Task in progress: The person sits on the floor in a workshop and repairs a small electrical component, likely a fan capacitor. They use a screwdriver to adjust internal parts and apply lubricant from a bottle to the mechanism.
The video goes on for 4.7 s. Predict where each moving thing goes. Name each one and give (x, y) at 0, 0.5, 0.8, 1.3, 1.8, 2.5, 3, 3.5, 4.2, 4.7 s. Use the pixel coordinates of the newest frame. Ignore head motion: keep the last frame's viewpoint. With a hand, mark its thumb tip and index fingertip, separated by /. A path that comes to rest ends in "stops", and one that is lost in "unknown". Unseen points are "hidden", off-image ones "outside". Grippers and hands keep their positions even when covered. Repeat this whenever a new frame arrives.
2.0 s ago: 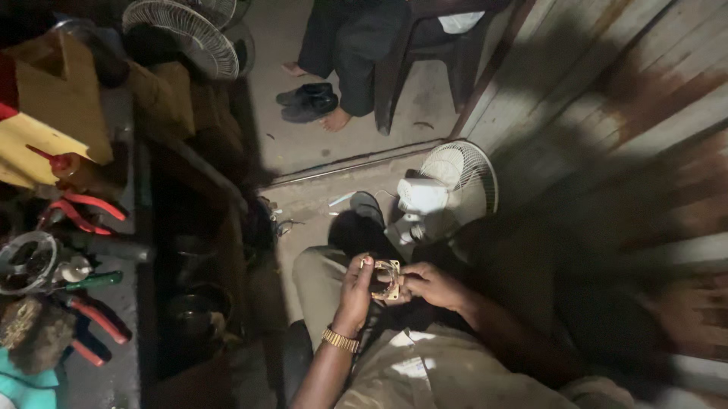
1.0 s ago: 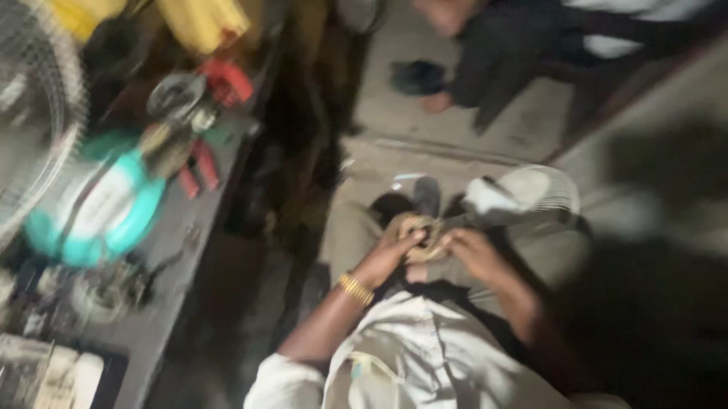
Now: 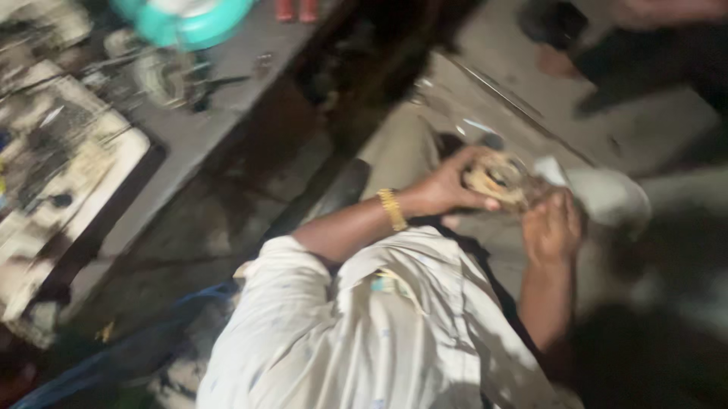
fan motor stator with copper windings: (497, 182) (512, 170) (513, 168) (466, 126) (451, 139) (456, 144) (402, 98) (284, 8) (285, 23) (279, 5)
left hand: (493, 208)/(493, 155) (501, 190)/(508, 154) (492, 165)/(509, 151) (422, 96)/(486, 124) (412, 96)/(476, 134) (417, 106)/(476, 127) (425, 127)/(392, 63) (312, 25)/outside (306, 37)/(245, 5) (278, 20)/outside
right hand: (559, 200)/(553, 195) (527, 195)/(526, 189) (531, 197)/(530, 190) (531, 189)/(532, 188) (532, 186)/(533, 185) (533, 184)/(532, 184) (534, 181)/(536, 181) (535, 181)/(537, 181) (533, 182)/(535, 181) (526, 184)/(529, 183)

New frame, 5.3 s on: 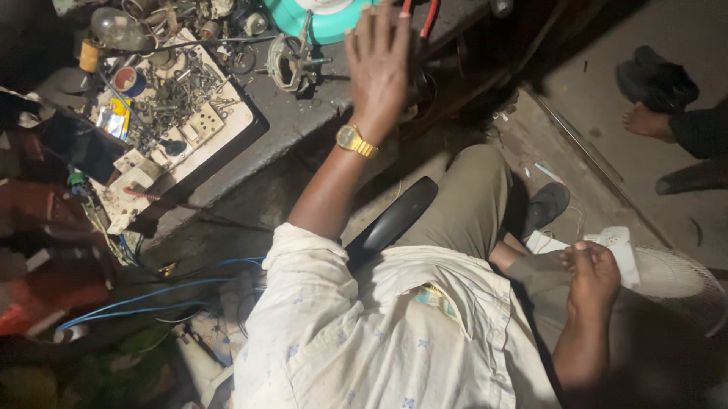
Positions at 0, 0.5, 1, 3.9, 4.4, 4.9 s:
fan motor stator with copper windings: (384, 49) (371, 66) stops
left hand: (392, 55)/(402, 14) (456, 27)/outside outside outside outside (529, 141)/(548, 113)
right hand: (576, 245)/(579, 244) (531, 199)/(532, 196) (509, 196)/(507, 195) (490, 209)/(489, 208) (488, 210)/(486, 210) (517, 197)/(516, 188)

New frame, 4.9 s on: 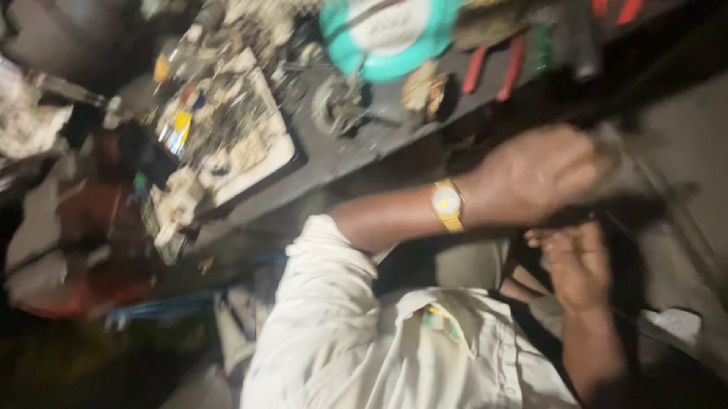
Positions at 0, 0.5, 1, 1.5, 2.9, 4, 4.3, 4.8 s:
metal motor end housing with long bolts: (340, 106) (340, 106) (363, 102) (327, 122) (648, 371) (648, 357) (644, 355) (636, 344)
flat metal file: (609, 153) (605, 240) (610, 260) (597, 272) (660, 389) (649, 364) (664, 366) (672, 361)
left hand: (576, 187)/(599, 161) (432, 187)/(423, 154) (362, 139)/(360, 74) (367, 147)/(332, 96) (627, 408)/(670, 338) (640, 395)/(668, 320) (634, 387)/(667, 319) (631, 381)/(659, 311)
right hand: (564, 237)/(563, 228) (603, 246)/(605, 240) (612, 259)/(608, 252) (609, 269)/(603, 264) outside (647, 401)/(664, 394) (658, 394)/(675, 385) (659, 393)/(678, 378)

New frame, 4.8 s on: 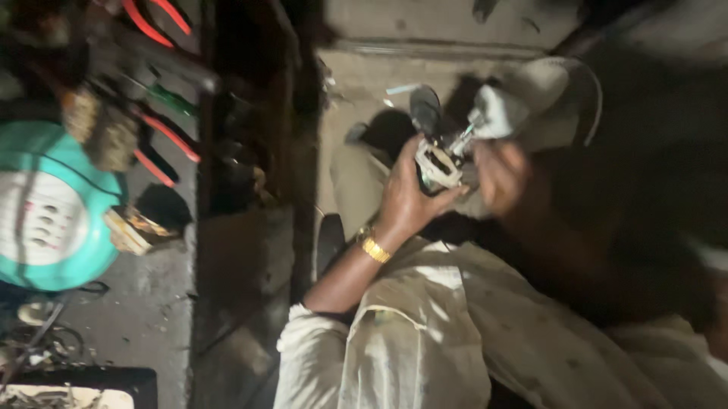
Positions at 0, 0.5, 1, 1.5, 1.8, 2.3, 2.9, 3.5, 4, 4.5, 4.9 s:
metal motor end housing with long bolts: (438, 166) (436, 162) (437, 162) (432, 161) (430, 159) (428, 150) (430, 159) (430, 163) (434, 165) (432, 177) (430, 174)
flat metal file: (464, 148) (461, 131) (469, 146) (457, 149) (453, 146) (456, 143) (457, 151) (458, 147) (457, 148) (459, 163) (458, 160)
left hand: (464, 190)/(417, 134) (455, 185)/(412, 134) (446, 177)/(408, 128) (443, 175)/(394, 125) (460, 181)/(401, 120) (462, 179)/(408, 120) (459, 196)/(412, 127) (458, 194)/(404, 129) (457, 203)/(410, 137) stops
right hand: (484, 174)/(477, 154) (479, 164)/(473, 139) (484, 171)/(474, 145) (478, 183)/(467, 153) (482, 178)/(468, 150) (484, 174)/(471, 146) (492, 180)/(478, 159) (479, 172)/(474, 150) (483, 178)/(472, 157) stops

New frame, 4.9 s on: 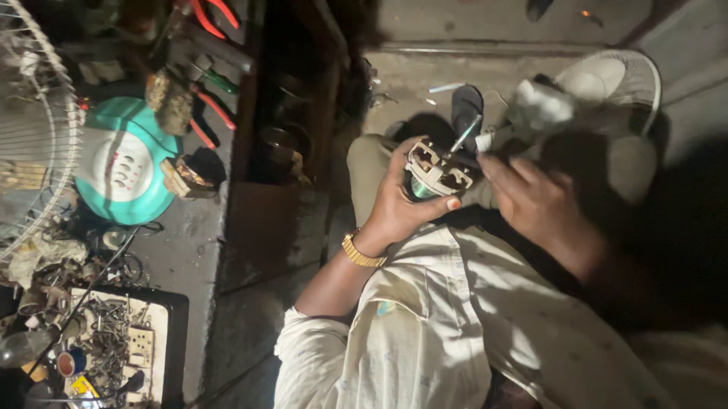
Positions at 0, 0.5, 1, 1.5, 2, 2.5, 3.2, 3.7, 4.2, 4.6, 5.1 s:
flat metal file: (466, 158) (462, 159) (464, 149) (469, 156) (463, 161) (461, 157) (462, 165) (462, 169) (458, 167) (465, 177) (454, 171)
left hand: (457, 202)/(425, 137) (455, 201)/(423, 135) (462, 200)/(416, 135) (459, 196)/(412, 129) (460, 192)/(413, 129) (451, 194)/(423, 136) (438, 199)/(426, 141) (436, 195)/(432, 147) (436, 198)/(429, 145) (453, 214)/(418, 143) (451, 208)/(407, 137)
right hand: (493, 181)/(483, 158) (482, 179)/(474, 159) (488, 180)/(482, 161) (483, 168)/(480, 151) (480, 176)/(478, 161) (482, 174)/(475, 154) (490, 179)/(486, 164) (483, 176)/(477, 162) (480, 178)/(476, 164) (482, 184)/(478, 166) (469, 185)/(467, 169)

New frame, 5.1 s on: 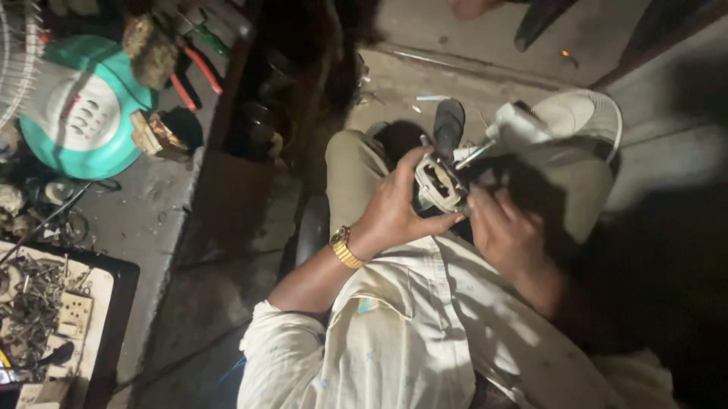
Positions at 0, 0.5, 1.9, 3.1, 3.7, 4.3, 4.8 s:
metal motor end housing with long bolts: (438, 184) (441, 189) (432, 190) (438, 196) (432, 194) stops
left hand: (456, 220)/(427, 143) (455, 219)/(427, 154) (430, 207)/(434, 160) (438, 214)/(440, 165) (422, 204)/(443, 178) (415, 204)/(441, 188) (424, 202)/(438, 174)

